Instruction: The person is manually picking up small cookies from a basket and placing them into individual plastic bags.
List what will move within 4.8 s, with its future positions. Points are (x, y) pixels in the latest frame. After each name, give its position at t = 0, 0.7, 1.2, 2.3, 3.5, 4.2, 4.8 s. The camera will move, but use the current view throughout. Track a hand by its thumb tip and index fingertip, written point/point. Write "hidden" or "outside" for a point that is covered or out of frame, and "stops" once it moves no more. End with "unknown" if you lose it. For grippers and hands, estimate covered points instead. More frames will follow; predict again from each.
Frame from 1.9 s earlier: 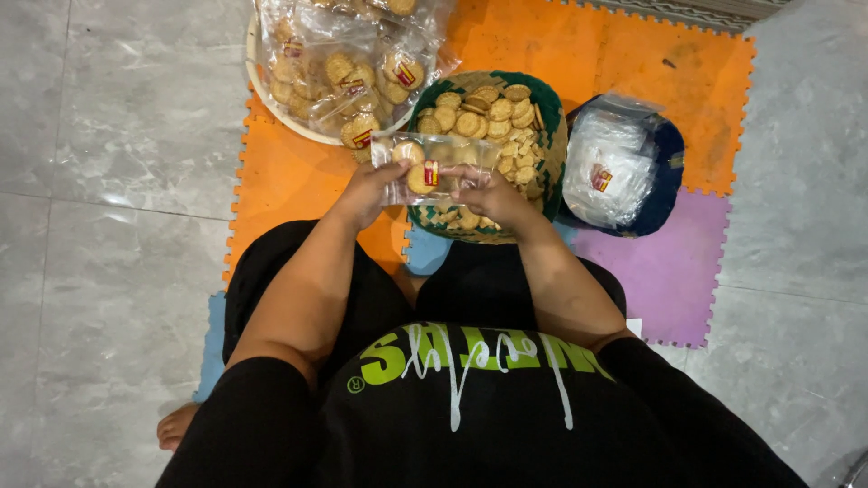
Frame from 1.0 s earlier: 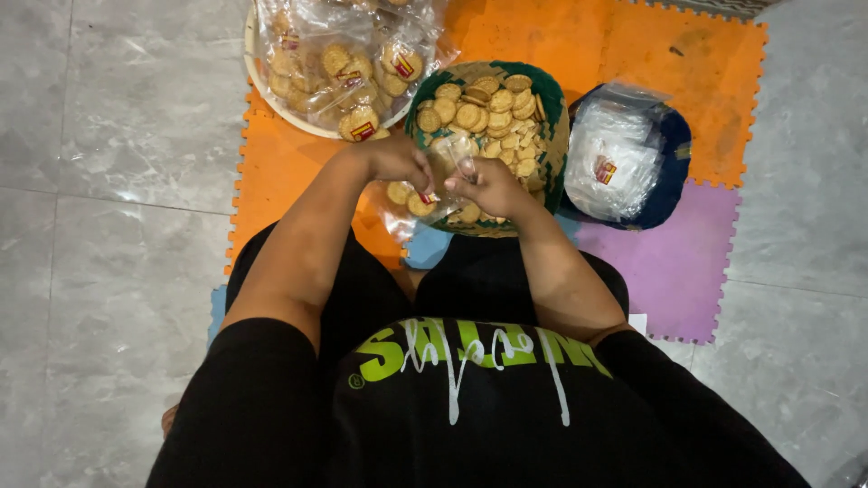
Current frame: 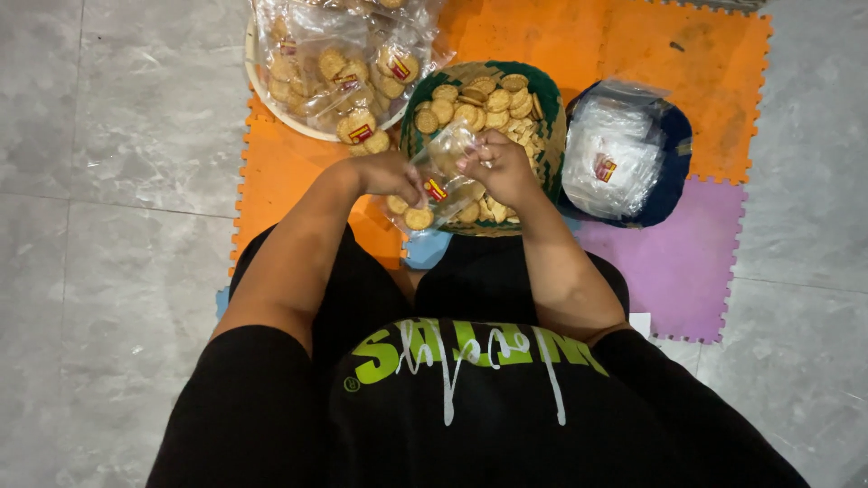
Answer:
clear plastic cookie bag with red label: (434, 182) (418, 167) (417, 145) (430, 143) (425, 156) (431, 166) (427, 156)
round golden cookie: hidden hidden hidden hidden (501, 146) (493, 147) (477, 147)
left hand: (418, 208)/(415, 198) (381, 173)/(384, 161) (385, 161)/(376, 148) (396, 152)/(389, 140) (387, 163)/(383, 152) (400, 167)/(395, 154) (401, 162)/(393, 150)
right hand: (458, 168)/(466, 168) (468, 156)/(463, 162) (533, 128)/(531, 132) (475, 140)/(483, 133) (513, 139)/(518, 127) (505, 139)/(516, 137) (483, 158)/(493, 134)

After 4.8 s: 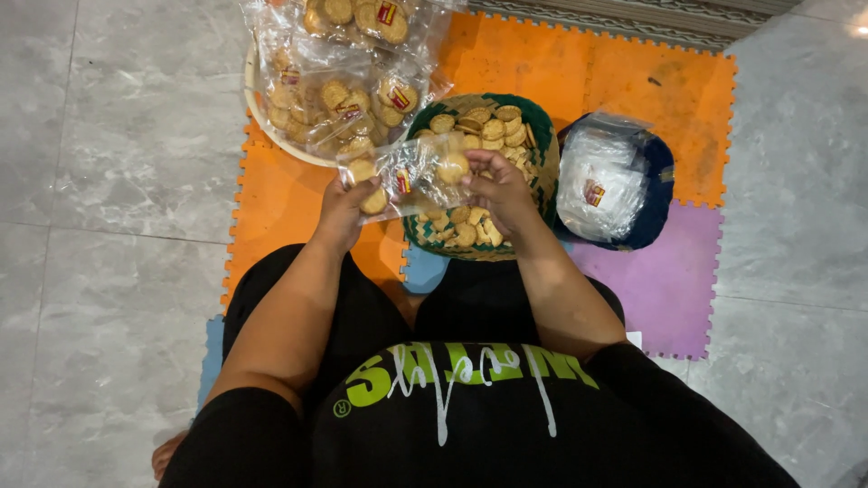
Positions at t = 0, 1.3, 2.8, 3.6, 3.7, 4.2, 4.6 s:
clear plastic cookie bag with red label: (404, 178) (419, 182) stops
round golden cookie: (453, 168) (422, 182) (423, 185) (419, 180) stops
left hand: (380, 183)/(372, 172) (391, 183)/(388, 174) (416, 202)/(402, 179) (414, 196)/(407, 186) (407, 190)/(405, 186) (387, 179)/(391, 170) (399, 182)/(394, 168)
right hand: (459, 178)/(468, 155) (441, 201)/(442, 178) (433, 203)/(439, 180) (441, 201)/(437, 172) (443, 201)/(436, 171) (447, 199)/(436, 176) (445, 195)/(443, 174)

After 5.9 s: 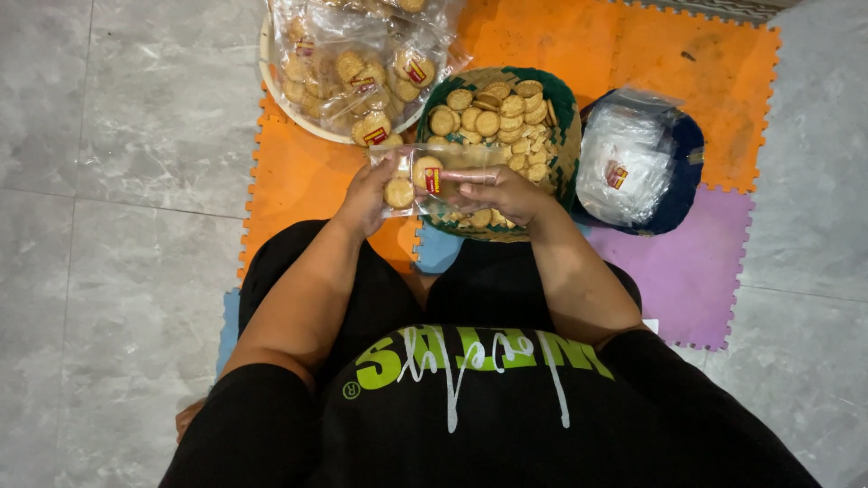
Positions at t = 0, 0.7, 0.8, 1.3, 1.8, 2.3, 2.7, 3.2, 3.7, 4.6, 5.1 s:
clear plastic cookie bag with red label: (434, 179) (431, 179) (431, 179) (431, 179) (431, 178) (431, 176) (429, 173) (425, 179) (425, 180) (393, 131) (408, 142)
round golden cookie: (427, 174) (425, 174) (427, 176) (423, 171) (423, 171) (420, 169) (420, 167) (413, 170) (413, 172) (369, 131) (385, 145)
left hand: (397, 154)/(407, 158) (402, 165)/(406, 167) (410, 177)/(406, 168) (413, 187)/(407, 169) (397, 163)/(406, 165) (374, 153)/(400, 152) (383, 154)/(388, 144) (411, 183)/(386, 144) (407, 183)/(397, 169) (362, 148)/(356, 141) (381, 152)/(373, 146)
right hand: (461, 189)/(446, 173) (454, 191)/(445, 160) (451, 192)/(447, 162) (454, 188)/(444, 163) (453, 185)/(448, 162) (452, 186)/(442, 162) (453, 184)/(445, 149) (455, 196)/(441, 155) (458, 198)/(441, 157) (486, 157)/(483, 148) (435, 173)/(446, 166)

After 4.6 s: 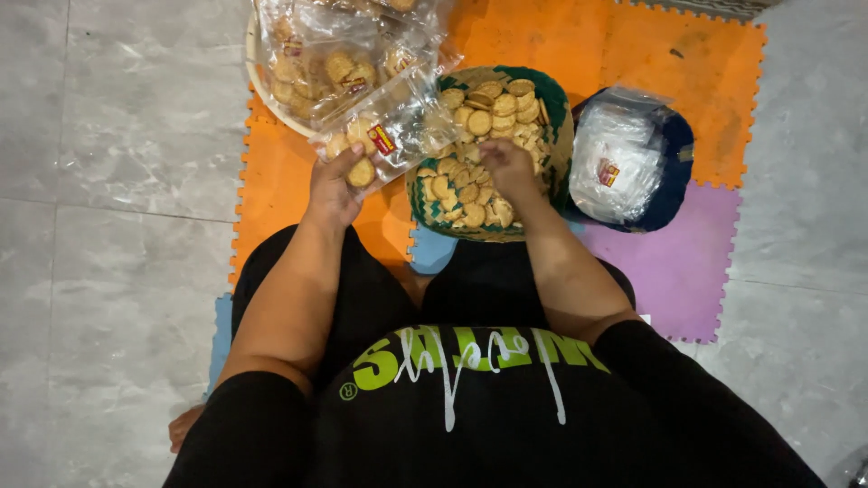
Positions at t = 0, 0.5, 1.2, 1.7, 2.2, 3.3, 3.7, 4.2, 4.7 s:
clear plastic cookie bag with red label: (388, 133) (403, 143) (404, 142) (412, 157) (417, 162) (426, 169) stops
round golden cookie: (364, 133) (380, 147) (379, 145) (389, 154) (395, 159) (408, 161) stops
round golden cookie: hidden hidden (502, 137) (488, 131) (475, 146) (439, 180) (435, 179) (423, 179) (415, 184)
left hand: (357, 150)/(350, 143) (377, 154)/(368, 148) (374, 155)/(365, 150) (384, 165)/(376, 155) (392, 168)/(381, 156) (404, 173)/(395, 160) (406, 173)/(394, 158) (412, 184)/(400, 160) (408, 177)/(397, 156)
right hand: (481, 157)/(478, 148) (431, 174)/(442, 167) (506, 142)/(515, 128) (498, 135)/(514, 124) (479, 145)/(489, 134) (450, 193)/(446, 160) (450, 192)/(446, 157) (454, 184)/(445, 171) (455, 193)/(438, 175)

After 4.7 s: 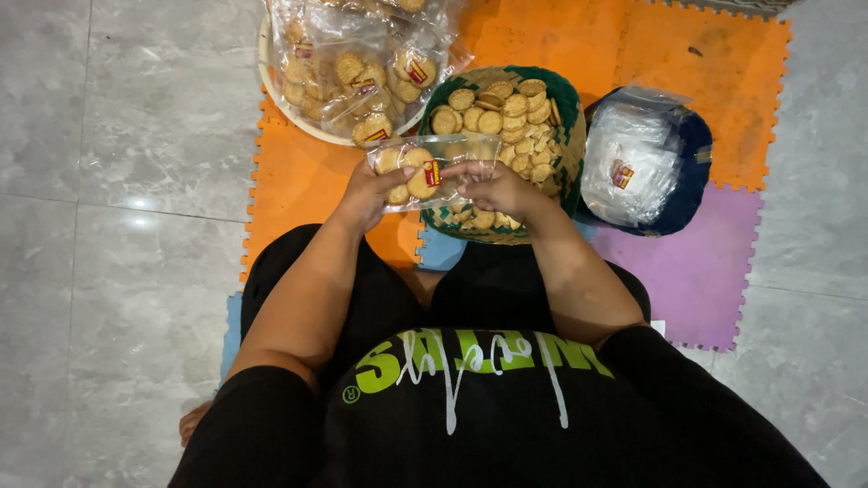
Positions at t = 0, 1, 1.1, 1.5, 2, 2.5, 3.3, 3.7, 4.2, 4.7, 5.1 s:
clear plastic cookie bag with red label: (434, 171) (433, 171) (423, 161) (409, 143) (412, 144) (411, 147) (418, 158) (416, 161) (415, 156) (414, 161) (417, 166)
round golden cookie: (416, 161) (415, 161) (407, 154) (387, 141) (390, 141) (389, 144) (400, 152) (400, 153) (394, 149) (398, 152) (401, 156)
round golden cookie: (422, 183) (419, 185) (412, 176) (399, 162) (402, 165) (400, 166) (410, 174) (407, 176) (404, 172) (406, 175) (407, 179)
round golden cookie: hidden hidden hidden hidden hidden (498, 113) (484, 134) (466, 145) (469, 128) (466, 144) (446, 166)
left hand: (415, 176)/(404, 155) (412, 177)/(402, 158) (402, 169)/(392, 153) (383, 155)/(373, 143) (385, 158)/(376, 146) (384, 159)/(374, 146) (399, 168)/(387, 151) (397, 166)/(384, 150) (393, 165)/(380, 150) (400, 165)/(384, 152) (400, 168)/(386, 153)
right hand: (462, 192)/(445, 174) (468, 194)/(459, 182) (480, 170)/(473, 158) (491, 154)/(490, 153) (499, 155)/(488, 132) (515, 124)/(515, 111) (494, 133)/(499, 115) (479, 150)/(485, 128) (487, 145)/(482, 123) (474, 152)/(484, 134) (484, 162)/(474, 160)

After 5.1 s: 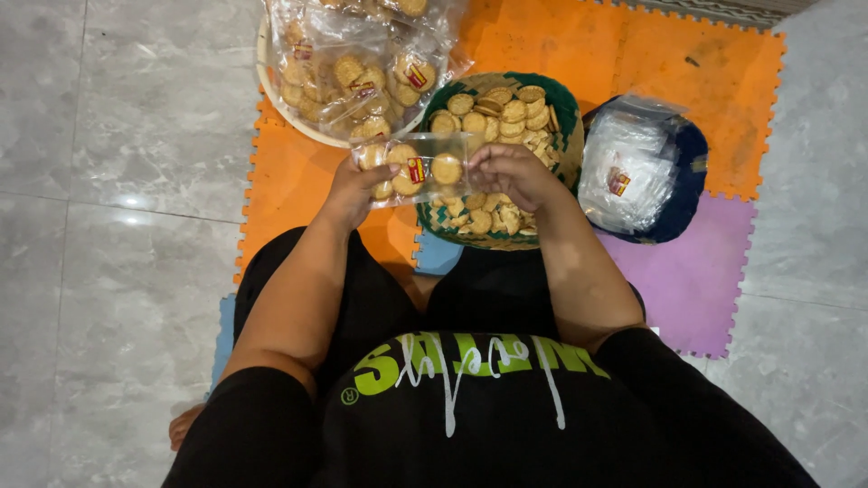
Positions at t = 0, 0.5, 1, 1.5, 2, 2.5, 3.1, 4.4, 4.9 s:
clear plastic cookie bag with red label: (418, 168) (420, 167) (436, 177) (433, 207) (399, 154) (401, 153) (392, 150) (445, 191) (445, 197)
round golden cookie: (446, 168) (446, 160) (440, 171) (424, 201) (391, 153) (393, 153) (386, 149) (432, 189) (432, 196)
round golden cookie: hidden hidden hidden hidden hidden hidden (487, 163) (490, 141) (487, 154)
left hand: (401, 170)/(387, 155) (402, 170)/(394, 158) (406, 176)/(407, 185) (426, 219)/(424, 205) (398, 172)/(393, 156) (400, 171)/(395, 155) (396, 163)/(389, 152) (440, 212)/(433, 188) (435, 218)/(432, 198)
right hand: (483, 165)/(473, 163) (467, 176)/(454, 168) (467, 201)/(452, 190) (471, 172)/(465, 151) (483, 159)/(481, 152) (469, 178)/(473, 157) (498, 165)/(495, 155) (496, 142)/(511, 125) (487, 157)/(496, 136)

